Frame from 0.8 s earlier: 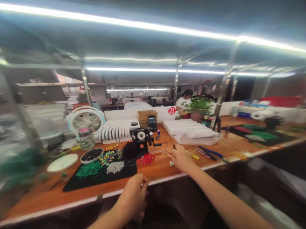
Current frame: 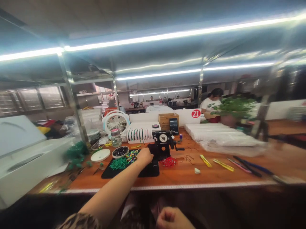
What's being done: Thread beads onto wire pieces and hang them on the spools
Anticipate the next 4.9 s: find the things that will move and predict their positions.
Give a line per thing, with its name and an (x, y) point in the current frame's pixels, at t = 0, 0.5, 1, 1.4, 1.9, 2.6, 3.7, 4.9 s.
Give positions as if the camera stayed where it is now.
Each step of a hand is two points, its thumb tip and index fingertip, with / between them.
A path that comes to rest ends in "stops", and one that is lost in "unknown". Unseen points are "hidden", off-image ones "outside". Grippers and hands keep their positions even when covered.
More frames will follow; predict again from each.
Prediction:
left hand: (153, 154)/(151, 153) (152, 150)/(150, 149) (158, 181)/(159, 193) (165, 206)/(166, 212) (169, 210)/(166, 208) (157, 192)/(157, 195) (159, 192)/(154, 206) (160, 192)/(154, 207)

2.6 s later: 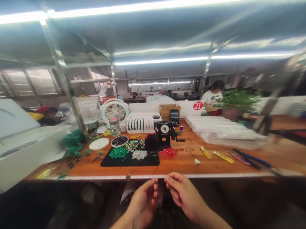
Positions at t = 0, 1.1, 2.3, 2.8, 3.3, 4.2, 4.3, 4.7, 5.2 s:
thin dark wire piece: (157, 174) (159, 178) (160, 178) (162, 176) (160, 179) (156, 180) (156, 180) (157, 180) (156, 191)
left hand: (156, 180)/(156, 183) (159, 181)/(154, 194) (160, 181)/(154, 195) (162, 185)/(158, 199) (167, 189)/(162, 206) (161, 190)/(158, 203) (161, 190)/(158, 203) (161, 191)/(157, 206) (164, 206)/(160, 217)
right hand: (165, 175)/(167, 184) (159, 186)/(161, 197) (161, 186)/(161, 198) (161, 183)/(163, 198) (165, 190)/(169, 205) (161, 191)/(168, 205) (161, 190)/(167, 206) (161, 188)/(166, 205) (159, 201)/(167, 213)

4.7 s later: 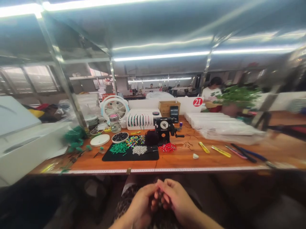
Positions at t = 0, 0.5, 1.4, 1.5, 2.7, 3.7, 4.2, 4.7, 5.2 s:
thin dark wire piece: (156, 173) (155, 183) (157, 185) (156, 185) (156, 176) hidden hidden (172, 159) (171, 161)
left hand: (159, 183)/(156, 197) (163, 196)/(159, 206) (161, 197)/(155, 209) (159, 193)/(153, 209) (158, 195)/(152, 208) (184, 138)/(182, 140) (175, 140)/(173, 140) (170, 167)/(165, 166) (165, 169)/(166, 175)
right hand: (160, 180)/(164, 195) (157, 192)/(165, 203) (157, 199)/(163, 209) (158, 201)/(163, 209) (154, 187)/(158, 194) (181, 191)/(185, 196) (180, 181)/(184, 190) (169, 166)/(171, 174) (168, 166)/(169, 173)

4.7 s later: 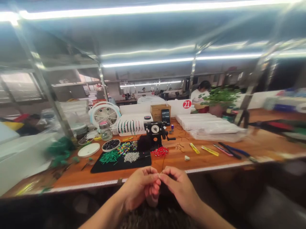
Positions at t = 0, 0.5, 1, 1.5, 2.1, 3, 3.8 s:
thin dark wire piece: (163, 165) (162, 168) (164, 170) (163, 172) (163, 173) (158, 171) (160, 162)
left hand: (161, 174)/(157, 174) (156, 177)/(157, 183) (157, 177)/(158, 183) (158, 182)/(159, 189) (158, 184)/(158, 191) (156, 175)/(156, 179) (159, 164)/(161, 165)
right hand: (160, 174)/(162, 182) (159, 173)/(161, 181) (160, 173)/(164, 181) (156, 176)/(159, 185) (159, 174)/(162, 186) (163, 189)/(166, 203) (162, 161)/(159, 162)

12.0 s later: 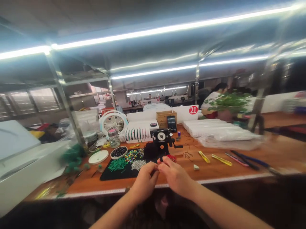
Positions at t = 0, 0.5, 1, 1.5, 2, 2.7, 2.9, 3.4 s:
thin dark wire piece: (158, 163) (160, 161) (158, 163) (157, 165) (157, 167) (156, 171) (156, 169) (156, 166)
left hand: (159, 170)/(161, 174) (159, 169)/(160, 173) (158, 170)/(160, 173) (156, 165)/(155, 169) (155, 168)/(160, 171) (156, 168)/(154, 172) (155, 169)/(158, 173) (155, 166)/(154, 171)
right hand: (165, 169)/(160, 175) (163, 156)/(163, 160) (162, 168)/(157, 172) (158, 166)/(161, 166) (160, 161)/(157, 165) (160, 172)/(159, 178) (159, 164)/(156, 168) (158, 165)/(159, 166)

